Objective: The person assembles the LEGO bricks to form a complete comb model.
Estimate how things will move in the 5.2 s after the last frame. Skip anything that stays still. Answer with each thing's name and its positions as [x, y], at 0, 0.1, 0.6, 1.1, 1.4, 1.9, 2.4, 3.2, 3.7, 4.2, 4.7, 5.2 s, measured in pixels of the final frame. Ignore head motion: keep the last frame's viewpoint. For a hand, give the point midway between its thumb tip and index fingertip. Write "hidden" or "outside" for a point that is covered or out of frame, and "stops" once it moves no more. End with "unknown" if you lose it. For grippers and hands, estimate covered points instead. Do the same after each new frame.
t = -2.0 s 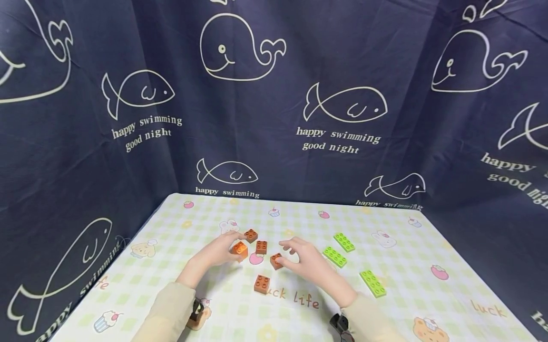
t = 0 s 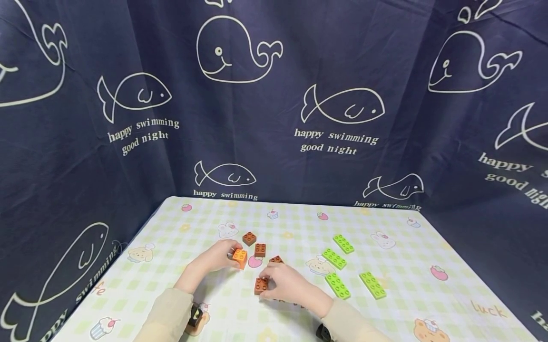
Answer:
orange square brick: [241, 258] [240, 258] [241, 260] [244, 261] [246, 263] [254, 266] [261, 271] [275, 271] [285, 274] [293, 276] [296, 280] [296, 282]
brown square brick: [261, 286] [261, 286] [262, 286] [266, 277] [273, 274] [281, 272] [291, 270] [302, 268] [311, 266] [316, 266] [316, 265] [310, 266]
left hand: [246, 260] [246, 260] [247, 261] [250, 263] [253, 264] [260, 266] [268, 270] [281, 272] [292, 275] [300, 279] [301, 285] [300, 287]
right hand: [264, 290] [264, 291] [264, 290] [269, 280] [275, 275] [284, 273] [294, 273] [305, 270] [314, 269] [320, 268] [320, 267] [314, 268]

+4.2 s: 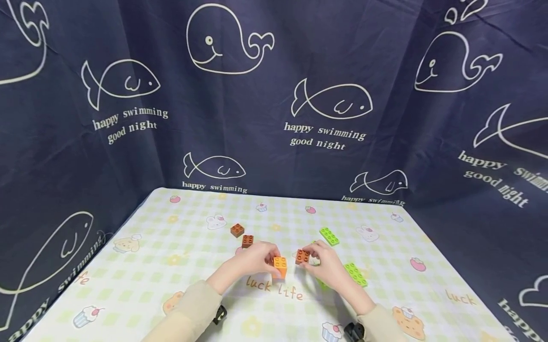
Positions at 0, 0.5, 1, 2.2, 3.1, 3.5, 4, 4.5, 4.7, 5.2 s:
orange square brick: [279, 267] [283, 271] [282, 273] stops
brown square brick: [302, 257] [302, 257] [296, 258] [282, 263] stops
right hand: [306, 259] [306, 258] [300, 259] [286, 265] [284, 267] [284, 267] [285, 268] [286, 266] [287, 266] [299, 261]

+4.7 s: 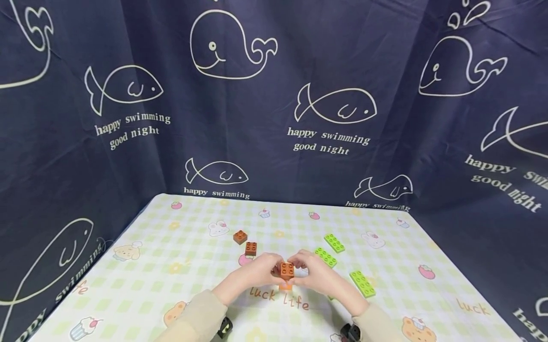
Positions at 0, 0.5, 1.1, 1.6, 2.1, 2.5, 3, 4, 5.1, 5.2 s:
right hand: [293, 274] [305, 268] [314, 267] [320, 269] [323, 271] [327, 275] [329, 280] [331, 288] [332, 284] [333, 282]

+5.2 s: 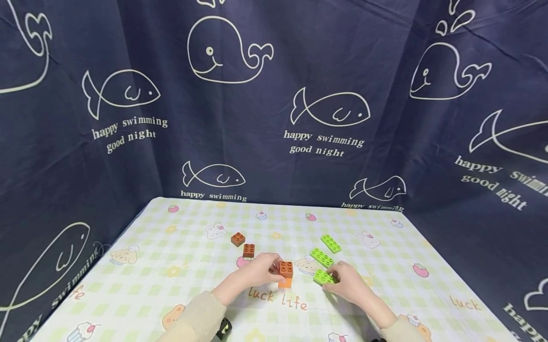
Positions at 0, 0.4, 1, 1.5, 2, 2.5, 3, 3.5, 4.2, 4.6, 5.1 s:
lime green flat brick: [325, 278] [328, 269] [327, 263] [323, 258] [318, 257] [311, 256] [305, 257] [300, 259] [296, 262] stops
right hand: [330, 282] [332, 272] [331, 263] [327, 259] [321, 257] [314, 258] [308, 259] [303, 261] [299, 264] stops

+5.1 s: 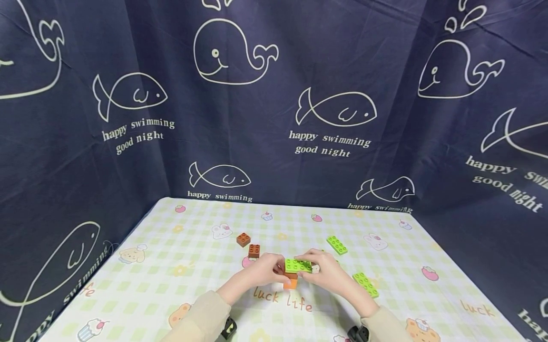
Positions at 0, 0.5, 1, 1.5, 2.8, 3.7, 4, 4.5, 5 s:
left hand: [294, 279] [294, 279] [294, 279] [294, 279] [294, 278] [285, 264] [282, 262] [277, 263] [276, 265]

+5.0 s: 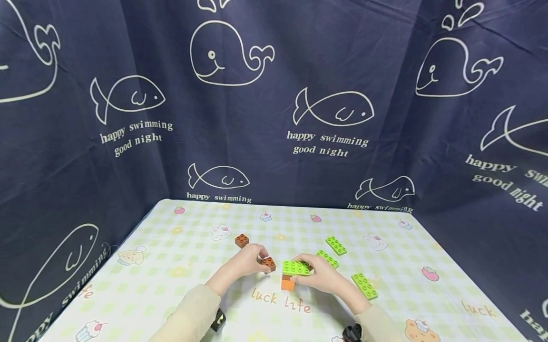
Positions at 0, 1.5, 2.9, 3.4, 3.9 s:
brown square brick: [268, 264] [267, 263] [273, 256] [276, 253] [282, 255]
left hand: [273, 266] [273, 266] [279, 258] [282, 254] [288, 257]

